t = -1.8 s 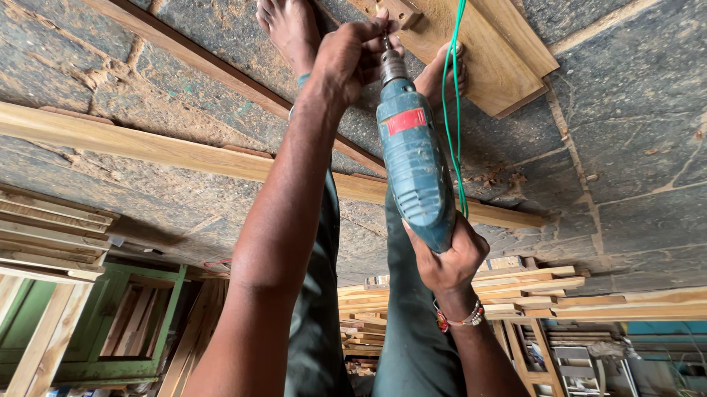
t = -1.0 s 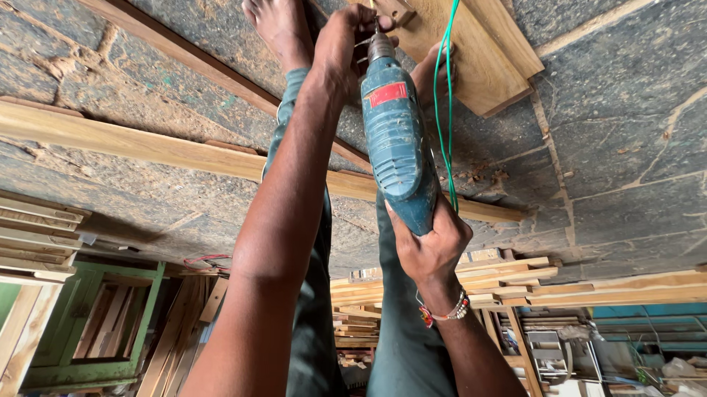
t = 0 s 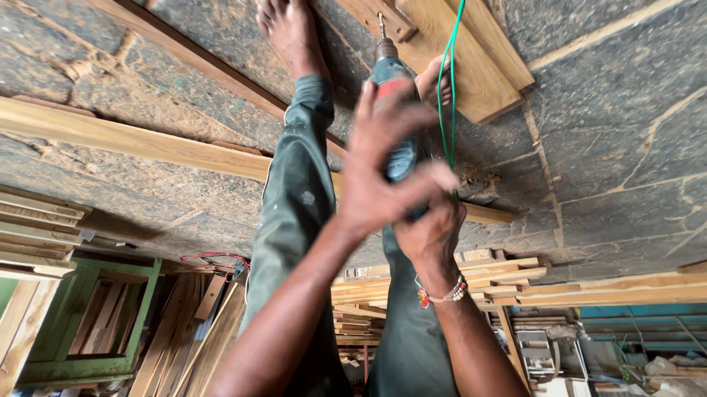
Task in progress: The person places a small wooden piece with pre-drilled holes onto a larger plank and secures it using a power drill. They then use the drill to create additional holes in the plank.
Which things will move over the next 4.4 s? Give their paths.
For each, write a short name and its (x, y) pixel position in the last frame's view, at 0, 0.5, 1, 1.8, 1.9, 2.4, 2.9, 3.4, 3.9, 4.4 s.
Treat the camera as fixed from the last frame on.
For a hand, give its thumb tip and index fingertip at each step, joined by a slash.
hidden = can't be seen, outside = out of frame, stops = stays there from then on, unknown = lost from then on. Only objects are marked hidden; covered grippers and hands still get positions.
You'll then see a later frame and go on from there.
blue corded power drill: (398, 127) (409, 116) (407, 112) (402, 103) (404, 104) (403, 104) (398, 108) (399, 148) (359, 150) (338, 136)
left hand: (435, 152)/(396, 95) (444, 138)/(436, 119) (437, 132)/(429, 114) (429, 119)/(421, 101) (431, 118)/(422, 101) (426, 115)/(421, 99) (417, 117)/(410, 96) (383, 121)/(362, 95) (357, 131)/(342, 109) (338, 120)/(322, 96)
right hand: (398, 190)/(412, 192) (416, 181)/(426, 167) (414, 175)/(428, 162) (417, 166)/(429, 163) (416, 167)/(430, 163) (421, 163)/(437, 135) (413, 160)/(426, 141) (416, 205)/(435, 189) (419, 124)/(425, 94) outside

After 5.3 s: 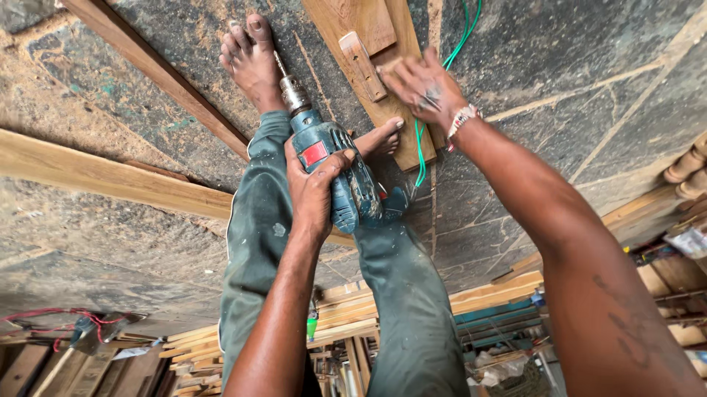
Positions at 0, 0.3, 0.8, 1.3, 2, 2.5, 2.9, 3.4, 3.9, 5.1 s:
blue corded power drill: (335, 171) (338, 172) (338, 167) (321, 162) (303, 160) (304, 163) (306, 163) (309, 161) (320, 125) outside
left hand: (345, 157)/(314, 131) (346, 157)/(317, 136) (348, 153)/(313, 130) (339, 152)/(296, 126) (324, 149)/(269, 119) (326, 154)/(271, 123) (329, 156)/(274, 123) (329, 153)/(277, 120) (328, 101)/(304, 81) outside
right hand: (410, 77)/(382, 59) (394, 86)/(395, 37) (377, 119)/(380, 74) (338, 124)/(377, 83) (379, 97)/(380, 79) (387, 85)/(381, 75) (374, 101)/(376, 64) (368, 98)/(371, 68) (354, 161)/(358, 127) (477, 80)/outside

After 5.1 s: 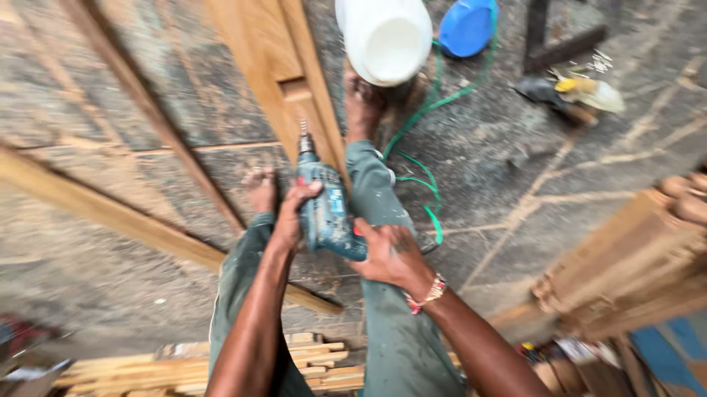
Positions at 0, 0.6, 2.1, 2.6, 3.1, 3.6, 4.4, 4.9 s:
blue corded power drill: (325, 206) (340, 125) (347, 162) (343, 165) (338, 164) (334, 164) (316, 186) (324, 260)
small wooden piece with holes: hidden hidden (291, 125) (290, 124) (290, 122) (289, 121) (268, 93) (268, 93)
left hand: (316, 183)/(328, 179) (208, 87)/(198, 84) (257, 110)/(255, 118) (274, 119)/(268, 126) (276, 119)/(268, 127) (277, 116)/(265, 123) (327, 169)/(325, 161) (326, 240)/(327, 232)
right hand: (352, 262)/(358, 221) (348, 193)/(360, 164) (353, 210)/(363, 190) (349, 210)/(359, 190) (347, 210)/(355, 188) (344, 209)/(352, 190) (336, 247)/(345, 211) (421, 183)/(422, 180)

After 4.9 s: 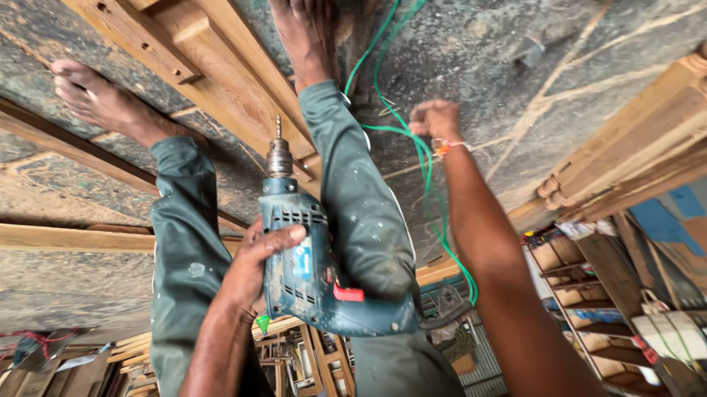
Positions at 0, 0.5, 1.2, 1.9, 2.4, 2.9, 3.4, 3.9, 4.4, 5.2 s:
blue corded power drill: (300, 256) (267, 244) (277, 240) (256, 241) (255, 240) (225, 233) (222, 216) (209, 202) (210, 194) (187, 160)
brass-coloured screw: hidden hidden (259, 37) (204, 43) (201, 42) (72, 38) (54, 34) (44, 18) (70, 22) (54, 7)
left hand: (296, 232)/(297, 216) (267, 220)/(264, 203) (275, 225)/(285, 197) (247, 238)/(263, 188) (246, 234)/(261, 186) (207, 213)/(233, 179) (177, 193)/(210, 163) (164, 185)/(196, 151) (175, 169)/(195, 149) (150, 125)/(179, 121)
right hand: (409, 110)/(409, 106) (413, 94)/(411, 85) (260, 50)/(257, 48) (212, 53)/(215, 51) (204, 60)/(215, 56) (269, 327)/(286, 254) (304, 276)/(280, 234) (292, 260)/(268, 225) (281, 254)/(263, 217) (242, 247)/(240, 195)

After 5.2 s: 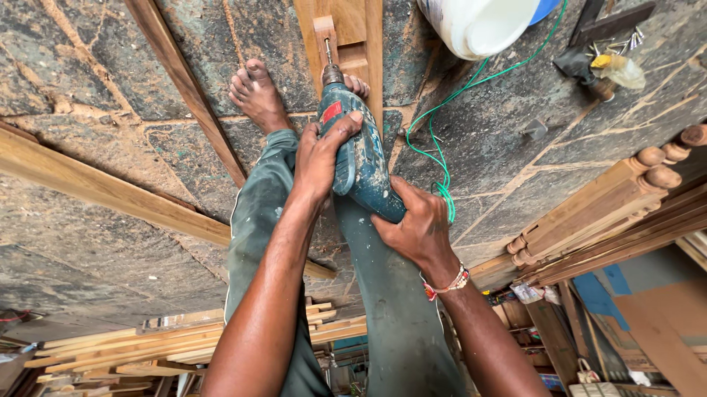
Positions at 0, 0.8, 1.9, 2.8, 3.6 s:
blue corded power drill: (356, 149) (367, 138) (366, 126) (360, 126) (355, 148)
left hand: (351, 122)/(342, 124) (384, 131)/(327, 86) (382, 118)/(324, 78) (369, 114)/(318, 75) (362, 139)/(333, 104)
right hand: (375, 213)/(389, 177) (393, 199)/(406, 187) (391, 178)/(405, 147) (375, 180)/(400, 165) (373, 212)/(389, 180)

